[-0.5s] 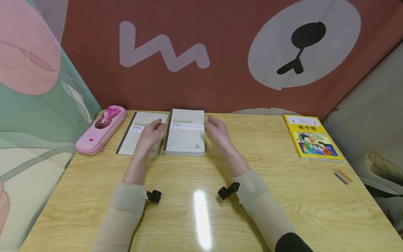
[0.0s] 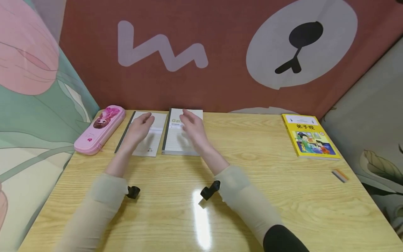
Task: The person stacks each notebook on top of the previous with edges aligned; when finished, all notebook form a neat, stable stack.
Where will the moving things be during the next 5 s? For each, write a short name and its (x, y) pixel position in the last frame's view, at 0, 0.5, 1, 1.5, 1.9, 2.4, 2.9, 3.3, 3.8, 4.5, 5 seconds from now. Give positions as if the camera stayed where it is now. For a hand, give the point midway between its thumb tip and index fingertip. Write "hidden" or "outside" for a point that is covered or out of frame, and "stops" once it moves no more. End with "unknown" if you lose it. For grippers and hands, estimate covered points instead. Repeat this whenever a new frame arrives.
white Gambit notebook: (142, 134) (142, 134) (142, 133) (140, 134) (138, 135) (138, 135) (141, 131) (158, 126) (180, 125) (184, 128) (184, 128)
left hand: (153, 114) (134, 114) (127, 117) unknown
right hand: (183, 112) (156, 116) (151, 123) (155, 127) (151, 130) (155, 130) (165, 128) (181, 124) (202, 126) (208, 127) (206, 127)

